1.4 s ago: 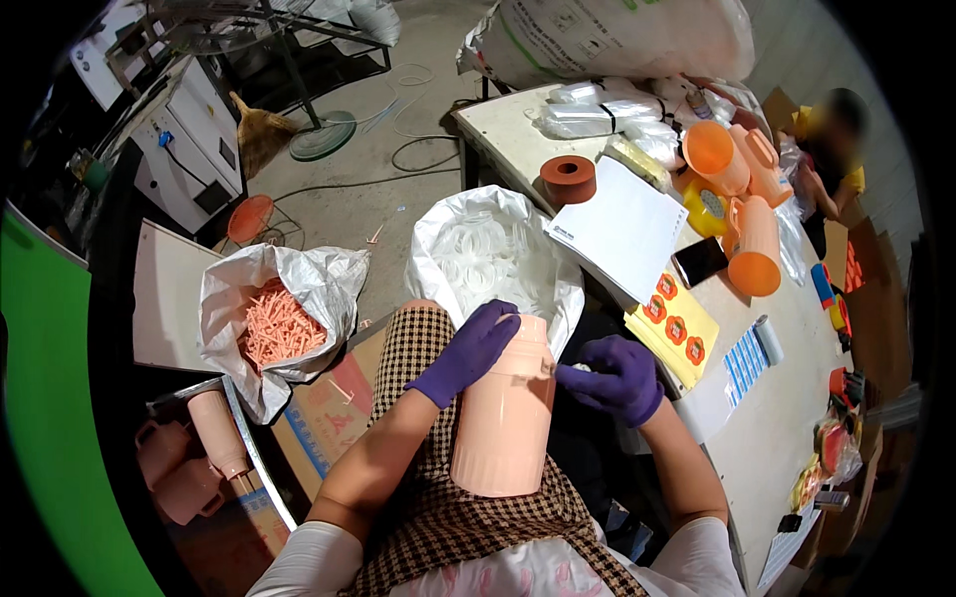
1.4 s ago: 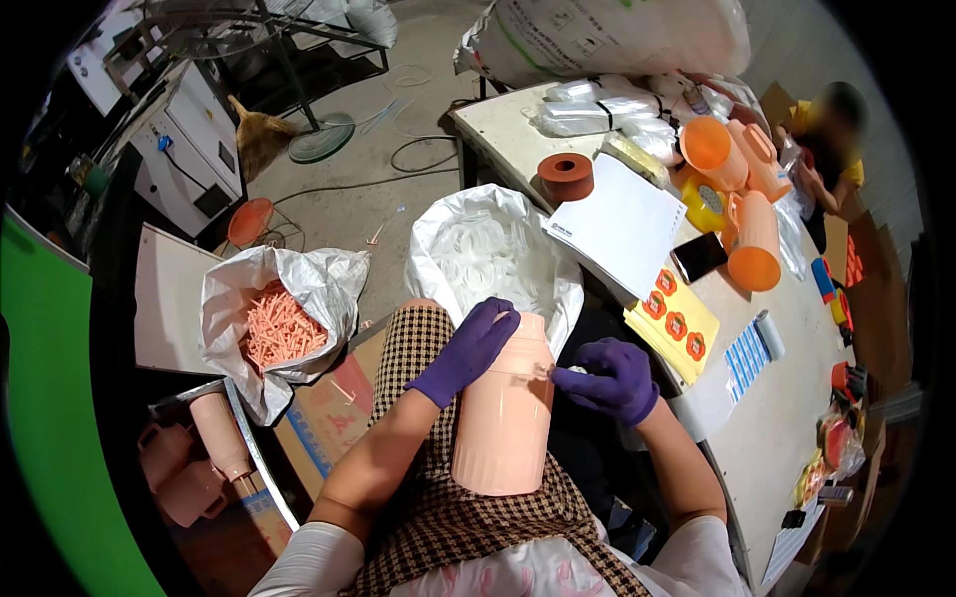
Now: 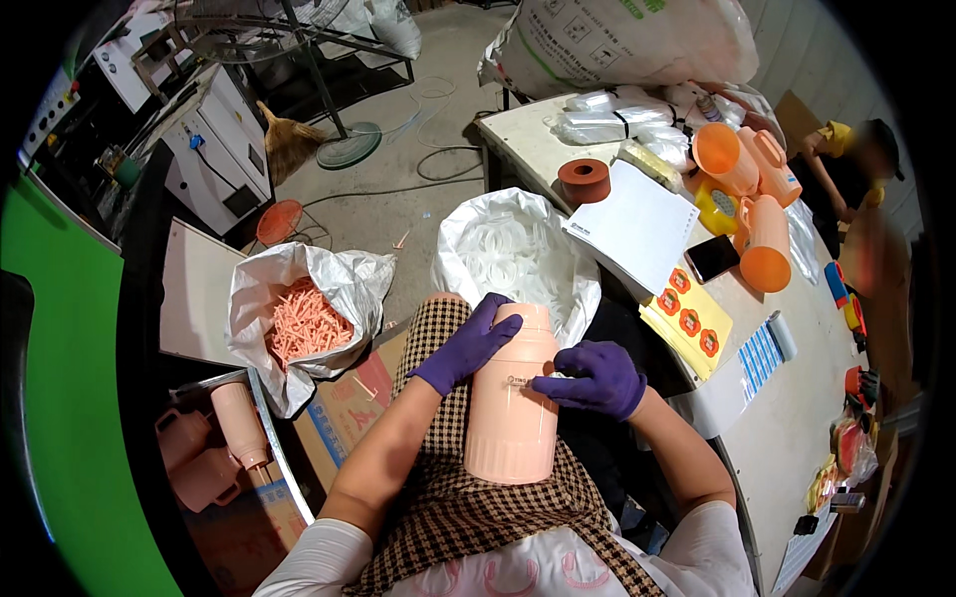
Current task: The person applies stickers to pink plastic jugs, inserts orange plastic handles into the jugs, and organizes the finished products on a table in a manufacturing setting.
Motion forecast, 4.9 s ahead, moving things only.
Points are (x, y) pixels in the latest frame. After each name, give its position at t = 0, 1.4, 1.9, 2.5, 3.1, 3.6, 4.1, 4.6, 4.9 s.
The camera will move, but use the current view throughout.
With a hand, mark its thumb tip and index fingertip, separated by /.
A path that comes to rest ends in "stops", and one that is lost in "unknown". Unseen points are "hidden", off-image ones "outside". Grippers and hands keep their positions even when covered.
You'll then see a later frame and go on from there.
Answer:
pink plastic jug: (514, 397) (488, 374) (752, 352) hidden hidden hidden (832, 295) stops
pink plastic jug: (239, 422) (239, 422) (239, 422) (239, 422) (222, 442) (296, 388) (354, 359) (260, 300) (295, 309)
small clear logo label: (518, 382) (431, 375) hidden hidden hidden hidden hidden hidden hidden
left hand: (521, 323)/(515, 309) (415, 286)/(445, 281) (517, 297)/(523, 281) (337, 374)/(326, 362) (246, 448)/(257, 448) (357, 412)/(325, 389) (422, 405)/(396, 378) (232, 302)/(198, 284) (278, 313)/(264, 318)
right hand: (557, 393)/(539, 386) (650, 391)/(674, 334) (728, 398)/(728, 379) (767, 298)/(781, 271) (589, 332)/(581, 311) (409, 446)/(381, 421) (414, 417)/(391, 399) (488, 300)/(487, 288) (526, 297)/(533, 294)

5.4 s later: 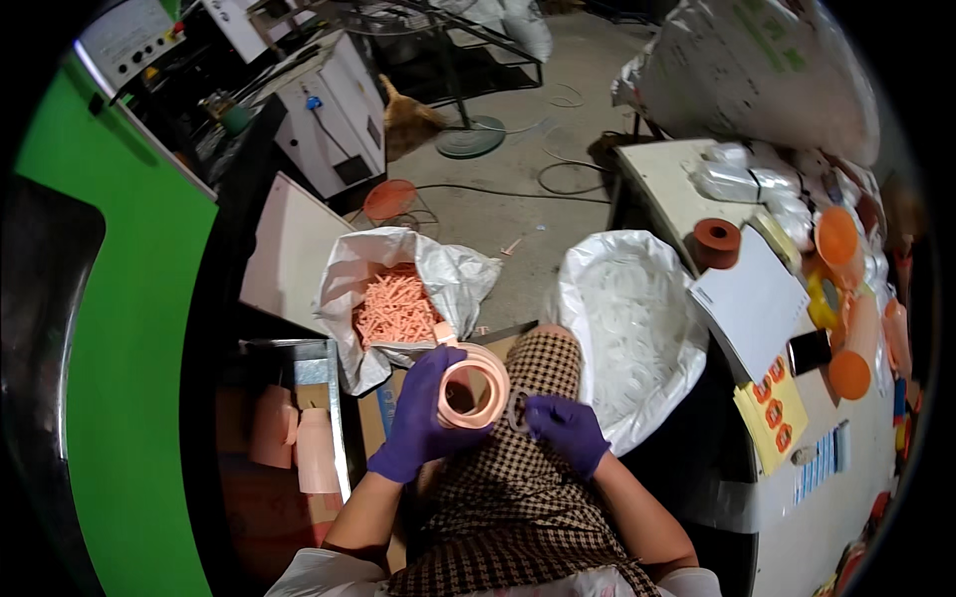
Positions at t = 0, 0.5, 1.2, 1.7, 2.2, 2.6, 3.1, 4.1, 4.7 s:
pink plastic jug: (469, 387) (473, 385) (475, 375) (589, 405) (587, 411) (594, 417) (593, 408) (595, 457) (597, 450)
small blue and white sticker: hidden hidden hidden hidden (788, 490) (646, 374) hidden hidden hidden
left hand: (490, 421)/(457, 355) (503, 408)/(480, 355) (515, 423)/(503, 365) (545, 499)/(562, 494) (575, 472)/(582, 493) (564, 470)/(593, 500) (520, 463)/(550, 461) (683, 389)/(710, 370) (726, 422)/(755, 398)
right hand: (539, 414)/(540, 388) (524, 438)/(515, 418) (478, 416)/(473, 409) (779, 483)/(795, 477) (788, 488)/(794, 491) (653, 368)/(654, 364) (659, 356)/(670, 327) (798, 442)/(815, 418) (762, 393)/(766, 376)

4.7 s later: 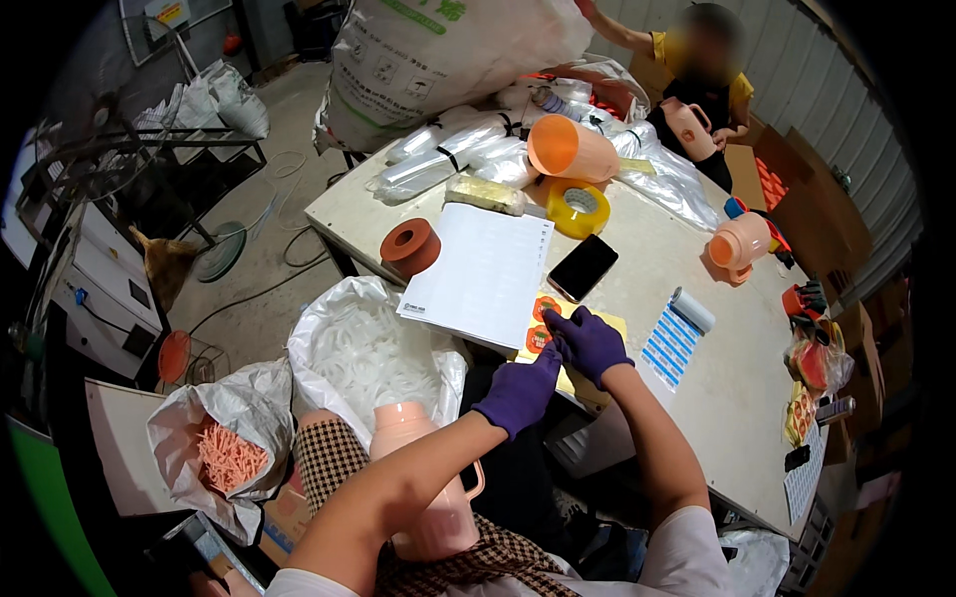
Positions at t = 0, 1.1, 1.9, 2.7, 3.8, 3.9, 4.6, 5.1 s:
pink plastic jug: (426, 485) (413, 481) (428, 482) (395, 493) (368, 531) (362, 531) (427, 490) (762, 253)
orange flower sticker: (547, 310) (403, 489) (440, 490) hidden hidden hidden (453, 434) hidden
small clear logo label: (414, 309) (414, 309) (414, 309) (406, 307) (392, 503) (396, 499) (372, 465) hidden
left hand: (537, 386)/(554, 346) (386, 461)/(370, 418) (403, 405)/(403, 396) (393, 409)/(392, 395) (404, 468)/(386, 396) (405, 479)/(385, 396) (327, 390)/(352, 383) (433, 402)/(433, 387)
right hand: (558, 337)/(554, 320) (449, 517)/(428, 499) (534, 466)/(531, 439) (446, 315)/(434, 307) (457, 482)/(420, 495) (461, 479)/(424, 492) (581, 458)/(603, 392) (685, 327)/(673, 300)

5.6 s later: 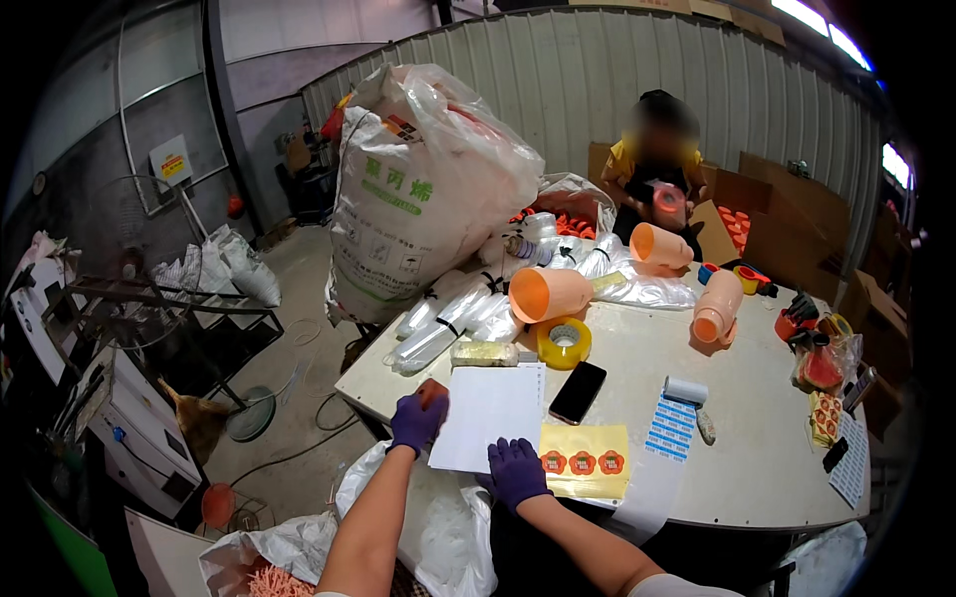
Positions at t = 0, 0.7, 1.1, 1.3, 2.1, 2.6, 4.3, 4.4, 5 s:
white label backing sheet: (488, 416) (482, 412) (533, 387) (634, 533) hidden hidden hidden hidden hidden
left hand: (436, 399)/(418, 402) (415, 381)/(412, 399) (414, 382)/(410, 399) (425, 383)/(417, 402) (456, 509)/(454, 456) (447, 478)/(460, 424) (552, 564)/(556, 546) (550, 563)/(554, 544) outside
right hand: (475, 480)/(490, 445) (493, 458)/(498, 454) (564, 422)/(561, 417) (613, 511)/(598, 498) (715, 553)/(714, 553) (682, 525)/(687, 524) (538, 578)/(524, 558) (537, 577)/(522, 557) (545, 568)/(536, 546)

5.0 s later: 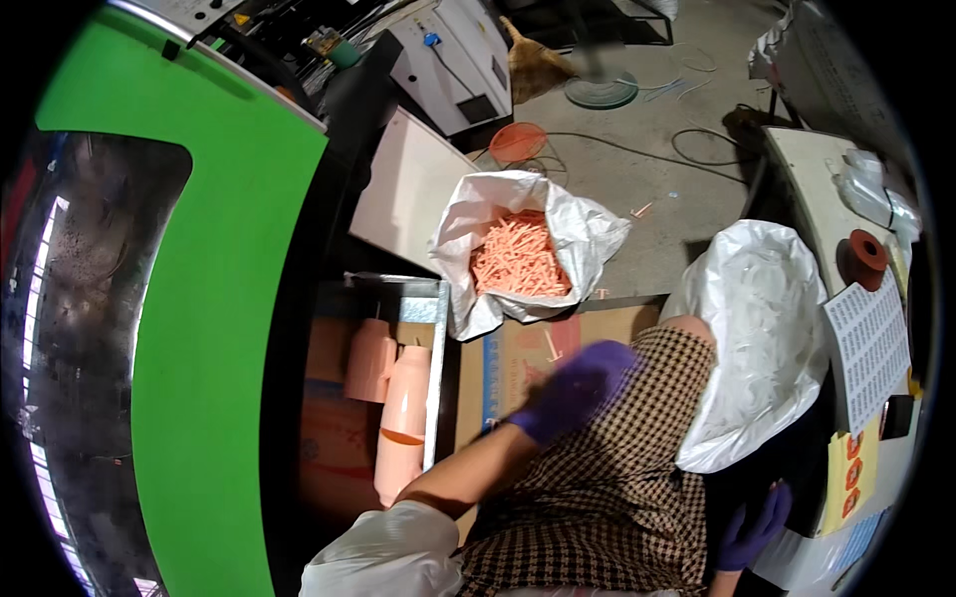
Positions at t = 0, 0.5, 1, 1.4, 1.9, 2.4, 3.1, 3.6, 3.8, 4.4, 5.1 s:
pink plastic jug: (397, 467) (407, 460) (508, 475) (739, 461) (682, 449) (602, 425) (576, 290) (658, 385) (660, 407) (735, 459) (710, 433)
left hand: (615, 386)/(627, 375) (419, 458)/(406, 434) (583, 361)/(576, 326) (662, 354)/(664, 314) (560, 383)/(522, 312) (624, 407)/(621, 372) (522, 266)/(463, 205) (574, 371)/(541, 307) (578, 382)/(557, 319) (593, 385)/(579, 305) (593, 395)/(591, 317)
right hand: (751, 505)/(777, 485) (745, 508)/(756, 485) (698, 490)/(707, 468) (691, 469)/(740, 407) (624, 421)/(666, 365) (605, 445)/(608, 419) (589, 397)/(586, 358) (731, 352)/(735, 346) (711, 360)/(723, 328) (615, 415)/(618, 388) (579, 388)/(578, 373)

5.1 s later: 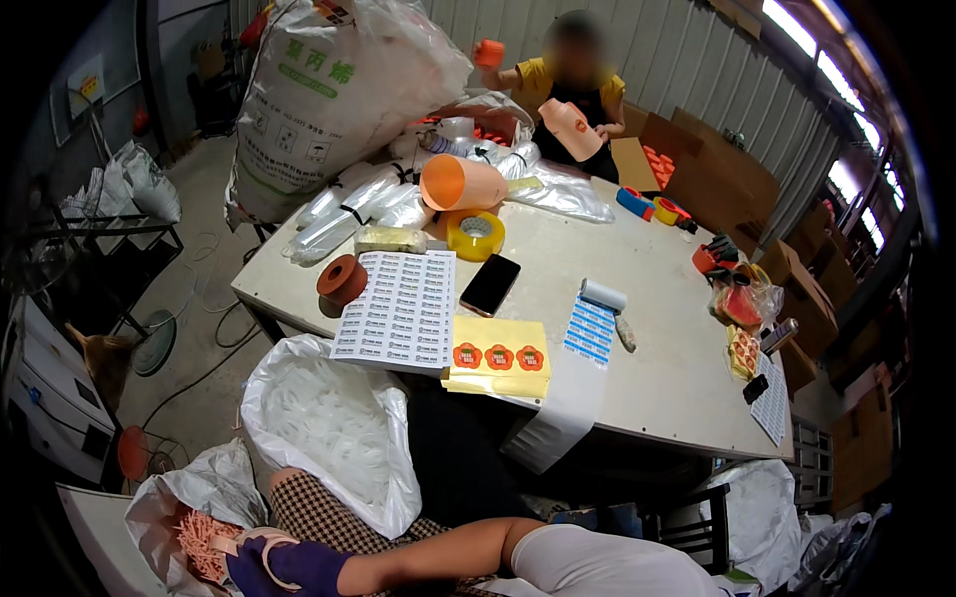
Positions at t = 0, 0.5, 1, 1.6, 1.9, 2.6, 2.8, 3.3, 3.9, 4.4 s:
pink plastic jug: (266, 555) (252, 520) (374, 497) (382, 500) (379, 498) (376, 511) (402, 507) (413, 497) (402, 505) (398, 514)
orange flower sticker: (466, 355) (466, 355) (466, 355) (466, 355) (466, 355) (466, 355) (466, 355) (443, 425) (414, 512) (413, 519)
small blue and white sticker: hidden hidden (580, 341) (368, 455) hidden hidden hidden hidden hidden hidden
left hand: (308, 575)/(242, 544) (336, 574)/(303, 557) (391, 543)/(429, 542) (422, 562)/(462, 555) (428, 567)/(464, 555) (305, 468)/(313, 467) (348, 451)/(360, 443) (364, 441)/(364, 428) (354, 441)/(361, 443) (350, 447)/(356, 444)
right hand: (285, 585)/(276, 578) (416, 503)/(398, 487) (581, 347)/(585, 341) (363, 447)/(373, 442) (360, 455)/(375, 440) (481, 346)/(487, 325) (475, 340)/(481, 331) (518, 317)/(506, 322) (417, 502)/(402, 452) (414, 512)/(402, 453)

